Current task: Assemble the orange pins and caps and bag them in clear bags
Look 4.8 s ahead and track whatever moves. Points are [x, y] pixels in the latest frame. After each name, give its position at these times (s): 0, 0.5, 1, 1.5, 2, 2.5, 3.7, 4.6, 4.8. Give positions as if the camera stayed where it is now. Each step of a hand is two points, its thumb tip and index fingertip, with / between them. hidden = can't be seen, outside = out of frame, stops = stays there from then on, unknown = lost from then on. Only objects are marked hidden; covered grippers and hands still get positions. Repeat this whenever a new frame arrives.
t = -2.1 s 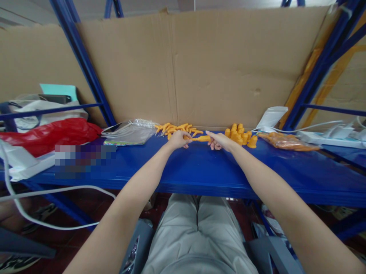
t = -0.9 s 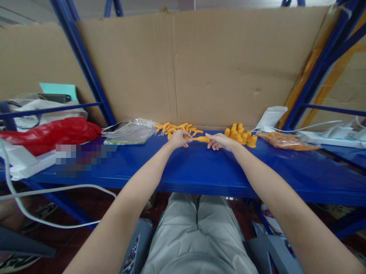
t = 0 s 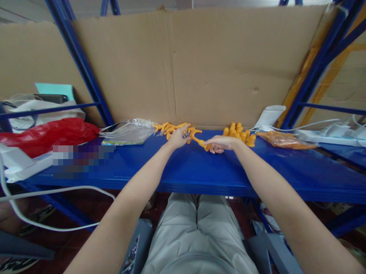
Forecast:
orange corkscrew pin with cap: [200, 142] [214, 137] [213, 137] [216, 135] [216, 134] [216, 134] [216, 134] hidden hidden
orange corkscrew pin: [196, 132] [196, 132] [196, 132] [196, 132] [197, 132] [205, 138] [197, 143] [183, 135] [183, 135]
orange bell-shaped cap: hidden hidden hidden hidden hidden hidden [235, 145] [207, 140] [204, 143]
left hand: [189, 139]/[190, 124] [189, 140]/[190, 131] [189, 140]/[192, 132] [189, 142]/[193, 136] [193, 138]/[196, 135] [202, 136]/[204, 137] [189, 146]/[192, 145] [183, 139]/[183, 134] [183, 139]/[183, 134]
right hand: [199, 141]/[208, 150] [212, 131]/[214, 141] [210, 145]/[206, 142] [217, 138]/[217, 133] [213, 140]/[209, 136] [212, 140]/[209, 138] [229, 138]/[231, 131] [206, 141]/[204, 133] [203, 148]/[202, 141]

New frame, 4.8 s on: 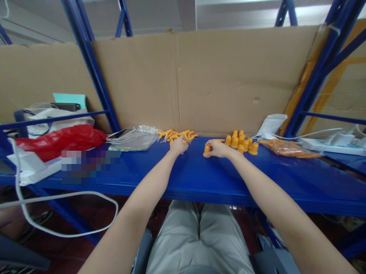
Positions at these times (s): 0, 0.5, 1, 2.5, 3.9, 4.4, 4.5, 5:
orange corkscrew pin: [186, 142] [194, 142] [194, 142] [196, 140] stops
orange bell-shaped cap: [207, 151] [212, 143] [214, 141] [207, 138] [209, 140] stops
left hand: [186, 146]/[186, 141] [189, 146]/[190, 140] [190, 147]/[190, 141] [192, 146]/[193, 139] stops
right hand: [206, 155]/[205, 148] [211, 147]/[208, 143] [215, 144]/[213, 141] [209, 141]/[207, 131] [210, 141]/[209, 141] stops

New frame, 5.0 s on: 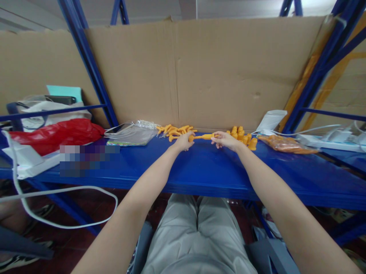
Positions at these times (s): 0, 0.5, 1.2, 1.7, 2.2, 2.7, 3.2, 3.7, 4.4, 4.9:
orange corkscrew pin: [197, 137] [197, 137] [198, 137] [197, 137] [197, 137] [197, 137] [197, 137] [196, 138] [205, 137] [214, 135]
orange bell-shaped cap: [208, 136] [208, 135] [209, 135] [208, 136] [207, 137] [207, 136] [206, 137] [206, 137] [207, 143] [215, 141]
left hand: [193, 142]/[194, 134] [194, 142]/[195, 136] [195, 143]/[196, 137] [194, 143]/[194, 136] [196, 140]/[194, 137] [195, 141]/[194, 138] [194, 142]/[194, 137] [193, 142]/[195, 137] [201, 137]/[205, 137] [210, 136]/[214, 127]
right hand: [210, 138]/[211, 137] [209, 133]/[212, 137] [208, 132]/[208, 134] [209, 134]/[210, 138] [208, 132]/[211, 139] [209, 137]/[208, 135] [207, 131]/[210, 141] [205, 134]/[210, 141] [234, 124]/[231, 121] [238, 129]/[237, 126]

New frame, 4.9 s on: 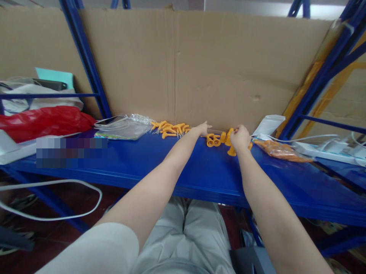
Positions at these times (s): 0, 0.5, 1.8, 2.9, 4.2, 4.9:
orange corkscrew pin: hidden [189, 129] [191, 131] [190, 145] stops
orange bell-shaped cap: [232, 151] [232, 151] [223, 150] [222, 151] [202, 147] [198, 140]
left hand: [205, 136]/[211, 127] [186, 135]/[187, 134] [187, 138]/[191, 136] [197, 146]/[198, 145] [189, 142]/[188, 143] [185, 147]/[186, 144]
right hand: [235, 131]/[234, 128] [215, 137]/[215, 135] [212, 141]/[214, 140] [214, 143]/[218, 140] [200, 152]/[203, 152] [200, 145]/[198, 140]

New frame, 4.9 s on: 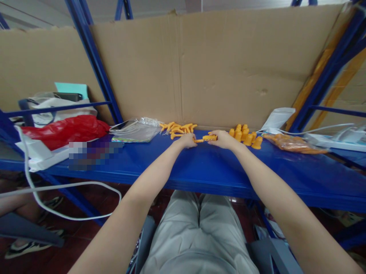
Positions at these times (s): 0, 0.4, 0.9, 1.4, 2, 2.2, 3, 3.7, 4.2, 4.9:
left hand: [195, 146]/[195, 142] [194, 144]/[196, 142] [191, 139]/[192, 138] [192, 140]/[193, 138] [195, 140]/[196, 136] stops
right hand: [209, 142]/[207, 138] [212, 139]/[211, 136] [214, 140]/[210, 135] [213, 141]/[208, 135] [212, 141]/[209, 132] [211, 135]/[211, 135] [212, 133]/[214, 141] [213, 128]/[212, 139] stops

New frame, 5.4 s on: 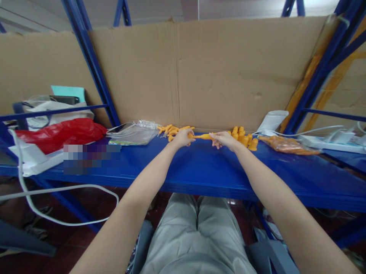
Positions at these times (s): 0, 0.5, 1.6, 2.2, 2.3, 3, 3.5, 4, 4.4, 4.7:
orange corkscrew pin: [196, 136] [196, 136] [196, 136] [193, 138] [193, 139] [199, 135] [203, 132] [209, 134] stops
orange bell-shaped cap: [206, 136] [207, 135] [208, 136] [204, 141] [204, 143] [205, 151] [205, 138] [208, 140] stops
left hand: [194, 141]/[193, 137] [195, 140]/[194, 136] [196, 140]/[195, 136] [190, 140]/[193, 137] [189, 140]/[193, 138] [208, 147]/[206, 147] [205, 142]/[207, 141] [207, 145]/[211, 140] [210, 146]/[211, 139] [213, 143]/[211, 140]
right hand: [207, 133]/[209, 141] [208, 133]/[209, 135] [208, 128]/[210, 142] [219, 132]/[219, 133] [218, 134]/[216, 134] [214, 146]/[210, 145] [214, 145]/[211, 143] [230, 130]/[230, 124] [237, 132]/[237, 130] [235, 135]/[236, 132]

